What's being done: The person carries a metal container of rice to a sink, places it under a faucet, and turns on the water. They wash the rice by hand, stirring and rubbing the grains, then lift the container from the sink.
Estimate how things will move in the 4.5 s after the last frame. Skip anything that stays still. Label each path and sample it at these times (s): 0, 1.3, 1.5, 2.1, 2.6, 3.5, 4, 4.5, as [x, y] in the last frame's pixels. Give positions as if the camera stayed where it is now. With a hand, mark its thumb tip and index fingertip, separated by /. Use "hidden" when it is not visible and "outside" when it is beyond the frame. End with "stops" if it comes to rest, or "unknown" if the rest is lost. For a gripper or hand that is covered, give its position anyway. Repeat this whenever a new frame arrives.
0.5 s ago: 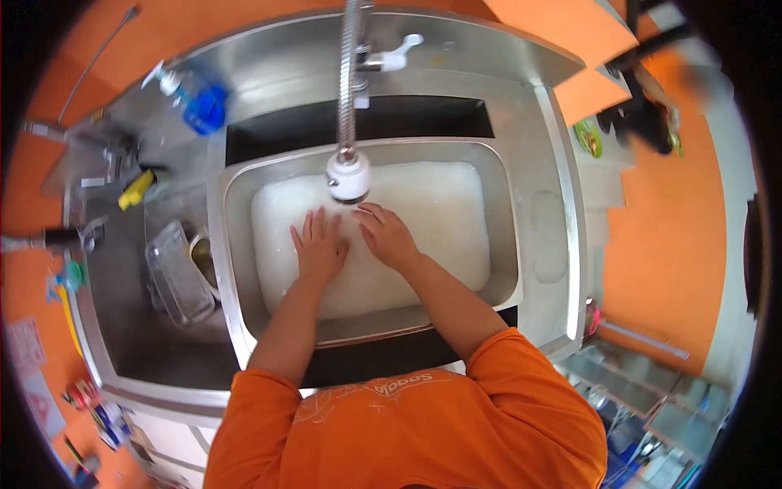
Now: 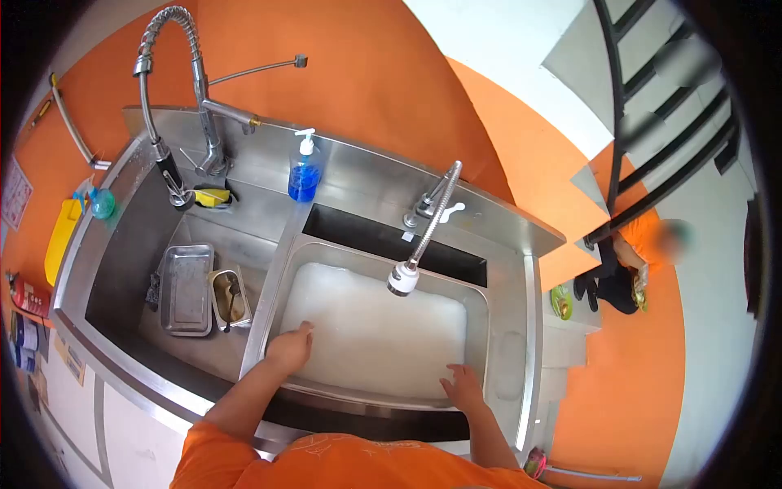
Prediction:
large metal container of rice: [379, 325] [384, 351] [385, 354] [388, 359] [384, 356] [390, 376] [392, 403] [388, 430]
left hand: [310, 341]/[310, 331] [266, 353]/[266, 345] [268, 357]/[270, 350] [266, 360]/[269, 348] [268, 366]/[274, 352] [256, 389]/[259, 376] [241, 425]/[244, 412] [240, 476]/[241, 462]
right hand: [446, 377]/[452, 367] [451, 407]/[448, 405] [464, 414]/[458, 417] [476, 396]/[490, 395] [478, 401]/[491, 400] [496, 416]/[495, 418] [508, 440]/[506, 441] [508, 439]/[510, 445]

